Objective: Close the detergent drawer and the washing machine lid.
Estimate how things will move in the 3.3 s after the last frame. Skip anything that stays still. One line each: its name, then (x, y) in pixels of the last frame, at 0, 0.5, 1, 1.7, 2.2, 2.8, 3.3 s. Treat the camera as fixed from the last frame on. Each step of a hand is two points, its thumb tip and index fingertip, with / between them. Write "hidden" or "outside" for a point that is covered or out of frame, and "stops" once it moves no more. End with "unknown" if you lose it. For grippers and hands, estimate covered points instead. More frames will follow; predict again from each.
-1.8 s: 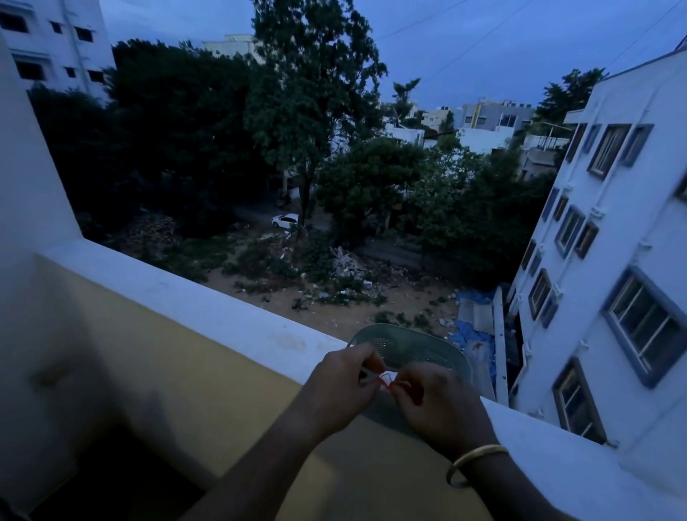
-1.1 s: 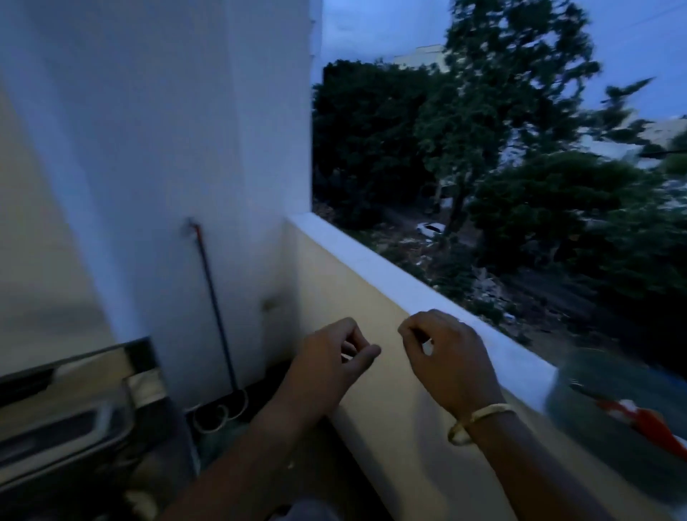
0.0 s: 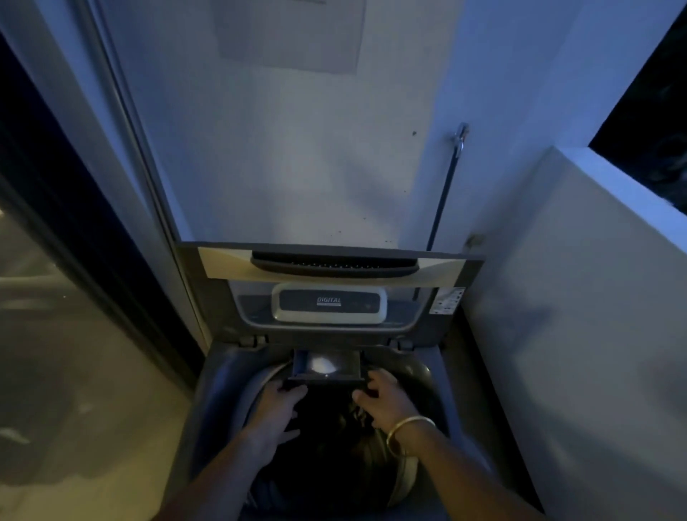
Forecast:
folding washing machine lid with window: (327, 290) (327, 290) (327, 290) (327, 290) (337, 285) (330, 337) (325, 397)
left hand: (305, 387)/(291, 380) (299, 386)/(296, 388) (303, 360)/(308, 366) (312, 311)/(302, 305) (318, 269)/(314, 267) (303, 378)/(312, 377) (301, 482)/(314, 486)
right hand: (354, 394)/(363, 376) (352, 392)/(350, 394) (352, 359)/(349, 369) (361, 316)/(362, 302) (358, 274)/(361, 271) (371, 378)/(360, 370) (366, 479)/(353, 477)

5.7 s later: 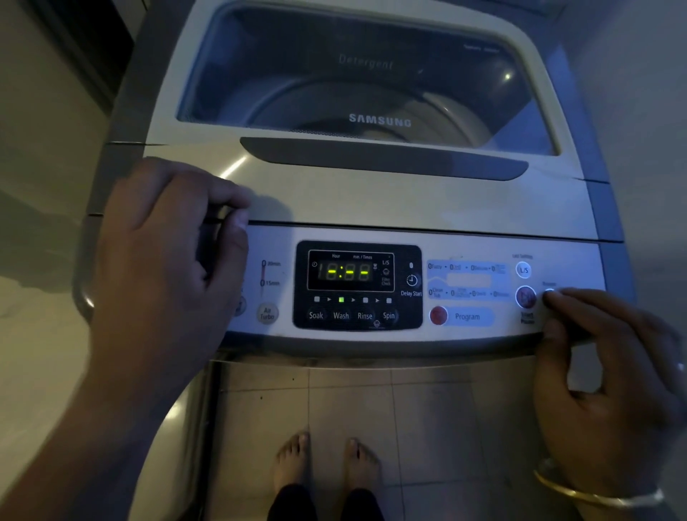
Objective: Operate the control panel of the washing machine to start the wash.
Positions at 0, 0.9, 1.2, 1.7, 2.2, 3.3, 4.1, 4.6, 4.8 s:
left hand: (233, 216)/(231, 204) (229, 212)/(229, 200) (230, 212)/(229, 199) (226, 211)/(227, 201) (223, 207)/(222, 201) (167, 208)/(200, 190) (156, 216)/(193, 184) (165, 213)/(195, 179) (168, 217)/(197, 183)
right hand: (565, 315)/(567, 300) (563, 323)/(561, 301) (508, 343)/(507, 314) (466, 346)/(454, 310) (431, 340)/(418, 308) (334, 350)/(358, 316) (277, 338)/(274, 303) (252, 337)/(246, 291) (252, 335)/(245, 292)

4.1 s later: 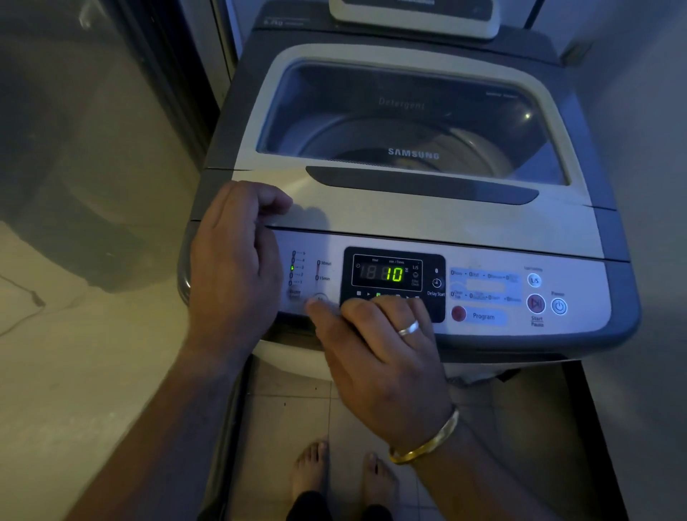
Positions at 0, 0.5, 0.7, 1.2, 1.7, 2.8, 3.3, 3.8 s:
left hand: (247, 222)/(273, 200) (253, 220)/(275, 196) (254, 223)/(275, 199) (255, 226)/(275, 203) (257, 221)/(278, 203) stops
right hand: (327, 322)/(326, 293) (308, 318)/(306, 282) (309, 316)/(305, 283) (311, 316)/(309, 282) (313, 316)/(307, 285) (454, 329)/(467, 311) (455, 322)/(465, 312) (517, 313)/(534, 297)

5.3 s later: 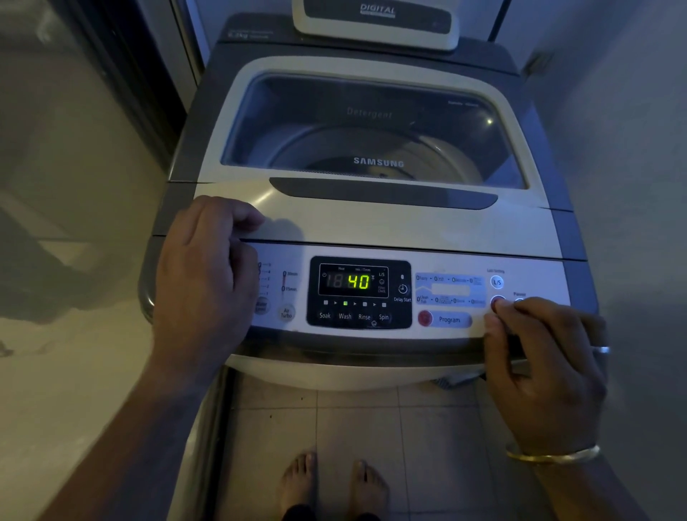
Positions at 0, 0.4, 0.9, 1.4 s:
left hand: (232, 238)/(247, 220) (231, 236)/(247, 220) (225, 240)/(245, 221) (251, 232)/(268, 211)
right hand: (503, 316)/(509, 305) (507, 312)/(512, 305) (512, 310)/(511, 304) (530, 261)/(522, 255)

